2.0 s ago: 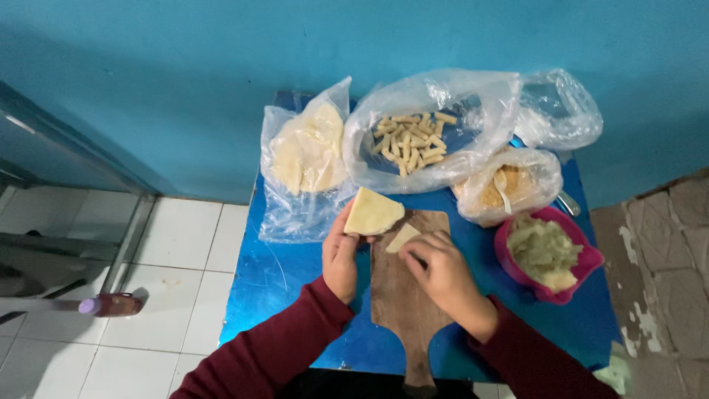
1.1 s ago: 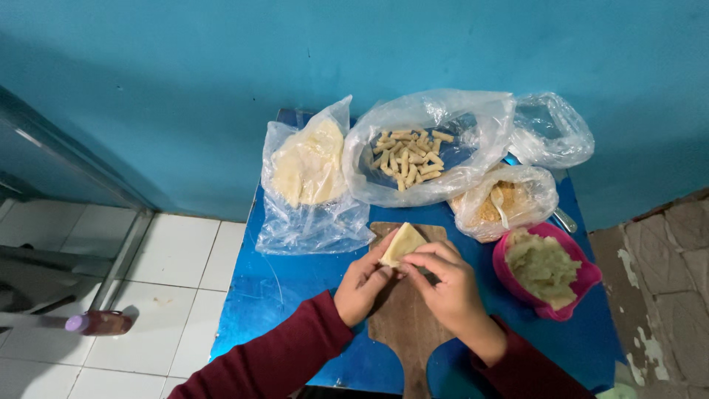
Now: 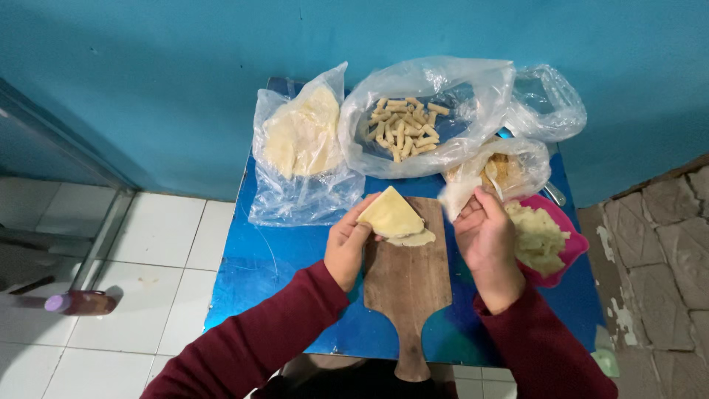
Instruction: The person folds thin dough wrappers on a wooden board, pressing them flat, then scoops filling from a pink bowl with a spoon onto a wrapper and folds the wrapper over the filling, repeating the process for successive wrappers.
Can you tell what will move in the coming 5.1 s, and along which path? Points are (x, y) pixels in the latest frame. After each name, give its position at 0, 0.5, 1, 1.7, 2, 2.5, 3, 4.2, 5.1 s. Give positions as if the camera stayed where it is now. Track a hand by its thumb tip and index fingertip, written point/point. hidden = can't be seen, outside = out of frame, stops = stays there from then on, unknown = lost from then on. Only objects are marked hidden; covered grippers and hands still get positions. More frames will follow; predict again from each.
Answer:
stack of triangular dough wrappers: (390, 215) (373, 202) (382, 207) (383, 215) (391, 216) (397, 216) (389, 216) (367, 208) (405, 220)
thin triangular dough wrapper: (459, 196) (399, 227) (401, 231) (400, 251) (400, 251) (400, 251) (400, 251) hidden hidden
thin triangular dough wrapper: hidden hidden hidden hidden hidden hidden (411, 220) (407, 235) (409, 260)
left hand: (370, 222)/(381, 196) (355, 217)/(358, 188) (363, 219)/(369, 190) (361, 230)/(372, 199) (373, 230)/(385, 201) (397, 239)/(401, 224) (394, 234)/(393, 224) (361, 213)/(363, 206) (392, 236)/(400, 238)
right hand: (482, 191)/(472, 181) (401, 250)/(404, 244) (395, 256)/(401, 245) (393, 250)/(399, 237) (395, 238)/(400, 225) (407, 236)/(407, 232) (405, 239)/(408, 224) (404, 264)/(401, 257) (402, 250)/(416, 235)

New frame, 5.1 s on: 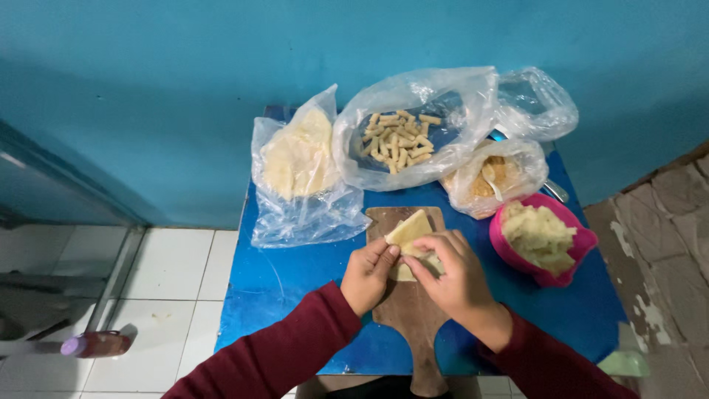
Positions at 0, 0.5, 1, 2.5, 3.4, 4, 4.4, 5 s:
stack of triangular dough wrappers: (408, 231) (408, 235) (397, 244) (404, 232) (405, 235) (398, 235) (401, 235) (419, 226)
thin triangular dough wrapper: hidden hidden (440, 228) (407, 273) stops
left hand: (397, 248)/(406, 249) (408, 261)/(412, 255) (383, 244)/(390, 237) (400, 251)/(404, 248) (405, 251)/(398, 245) (406, 251)/(395, 234) (395, 243)/(399, 235) (392, 238)/(382, 205)
right hand: (408, 261)/(420, 245) (419, 252)/(419, 246) (470, 221)/(460, 216) (412, 250)/(418, 237) (419, 242)/(418, 243) (407, 254)/(411, 243) (417, 247)/(414, 242) (430, 238)/(439, 209)

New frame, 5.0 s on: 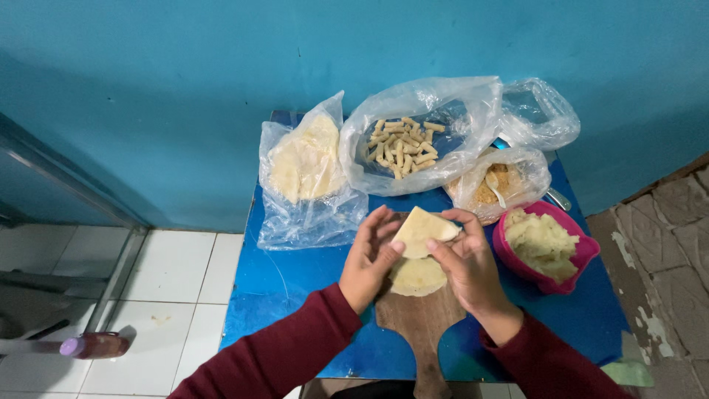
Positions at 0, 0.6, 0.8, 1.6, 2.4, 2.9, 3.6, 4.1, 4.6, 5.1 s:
stack of triangular dough wrappers: (422, 232) (417, 236) (413, 235) (407, 237) (395, 238) (388, 229) stops
thin triangular dough wrapper: hidden hidden hidden (411, 250) (439, 235) (409, 298) (416, 291) stops
left hand: (396, 243)/(386, 210) (400, 256)/(410, 225) (399, 257)/(407, 224) (400, 253)/(404, 224) (381, 241)/(387, 224) (373, 235)/(378, 218) (374, 236)/(381, 219) stops
right hand: (433, 244)/(443, 216) (412, 256)/(420, 241) (418, 250)/(418, 242) (424, 251)/(423, 246) (454, 235)/(458, 229) (423, 289)/(423, 284) (431, 287)/(444, 280) (436, 278)/(444, 271) stops

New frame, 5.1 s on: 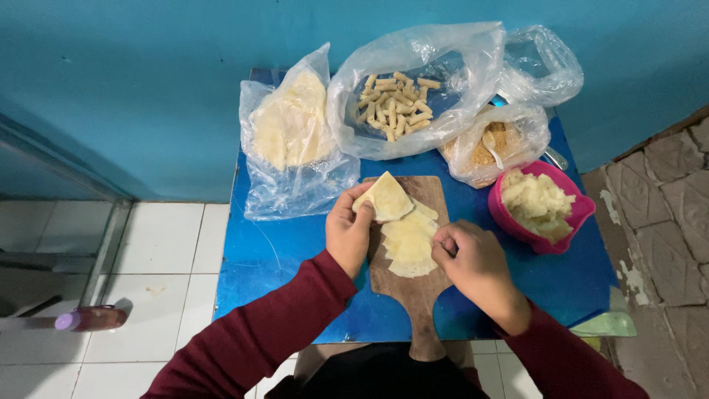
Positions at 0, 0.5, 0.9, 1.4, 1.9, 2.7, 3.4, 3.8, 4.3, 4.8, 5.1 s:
stack of triangular dough wrappers: (385, 197) (393, 199) (392, 200) (401, 207) (408, 205) (404, 199) (397, 205) (385, 198) (374, 196) (377, 200) (388, 206)
thin triangular dough wrapper: hidden hidden hidden hidden hidden hidden (407, 209) (425, 205) (411, 272) (416, 270) (416, 256)
left hand: (370, 204)/(377, 185) (376, 205)/(383, 187) (376, 204)/(383, 187) (402, 224)/(398, 208) (408, 231)/(406, 201) (401, 228)/(399, 192) (390, 217)/(391, 204) (366, 197)/(373, 190) (352, 193)/(358, 188) (354, 195)/(362, 191) (367, 200)/(373, 195)
right hand: (434, 244)/(440, 241) (428, 232)/(434, 230) (430, 234)/(436, 233) (407, 222)/(412, 217) (412, 217)/(413, 212) (409, 214)/(413, 205) (408, 214)/(412, 199) (454, 195)/(450, 193) (429, 258)/(426, 259) (433, 266)/(440, 258) (434, 248)/(445, 239)

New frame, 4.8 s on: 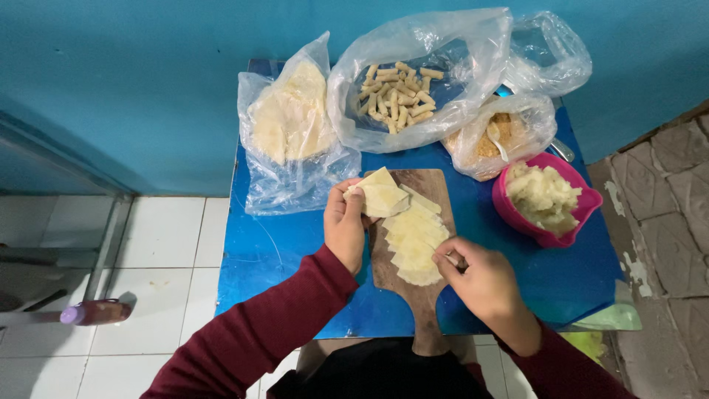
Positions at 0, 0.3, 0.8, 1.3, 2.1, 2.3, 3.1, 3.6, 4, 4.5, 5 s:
stack of triangular dough wrappers: (379, 194) (391, 200) (390, 199) (390, 201) (400, 218) (403, 229) (385, 215) (383, 214) (373, 199) (301, 166) (308, 165)
thin triangular dough wrapper: hidden hidden hidden hidden hidden (408, 259) (419, 310) (418, 275) (420, 274) (427, 274) (427, 274)
left hand: (356, 189)/(364, 184) (369, 194)/(375, 188) (364, 192)/(371, 188) (365, 192)/(373, 190) (381, 199)/(391, 199) (405, 217)/(413, 212) (365, 191)/(371, 184) (362, 191)/(367, 182) (351, 192)/(353, 177) (317, 176)/(265, 148) (341, 186)/(284, 150)
right hand: (435, 260)/(443, 252) (437, 242)/(448, 233) (428, 261)/(427, 254) (429, 261)/(438, 255) (440, 248)/(443, 236) (440, 258)/(409, 249) (425, 295)/(421, 289) (424, 261)/(440, 258) (430, 260)/(436, 252) (482, 241)/(496, 224) (503, 236)/(522, 198)

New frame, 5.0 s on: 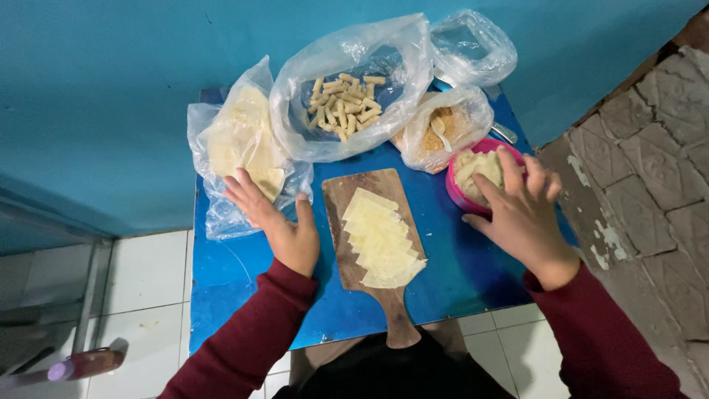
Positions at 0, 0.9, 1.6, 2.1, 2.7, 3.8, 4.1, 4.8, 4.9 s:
left hand: (303, 198)/(239, 172) (313, 201)/(264, 168) (351, 222)/(345, 198) (360, 240)/(351, 203) (369, 253)/(355, 209) stops
right hand: (468, 223)/(477, 183) (467, 209)/(475, 194) (435, 251)/(427, 224) (424, 265)/(407, 232) (437, 259)/(402, 236) (411, 217)/(364, 213) (420, 227)/(371, 223) (412, 213)/(375, 220) (408, 207)/(370, 209)

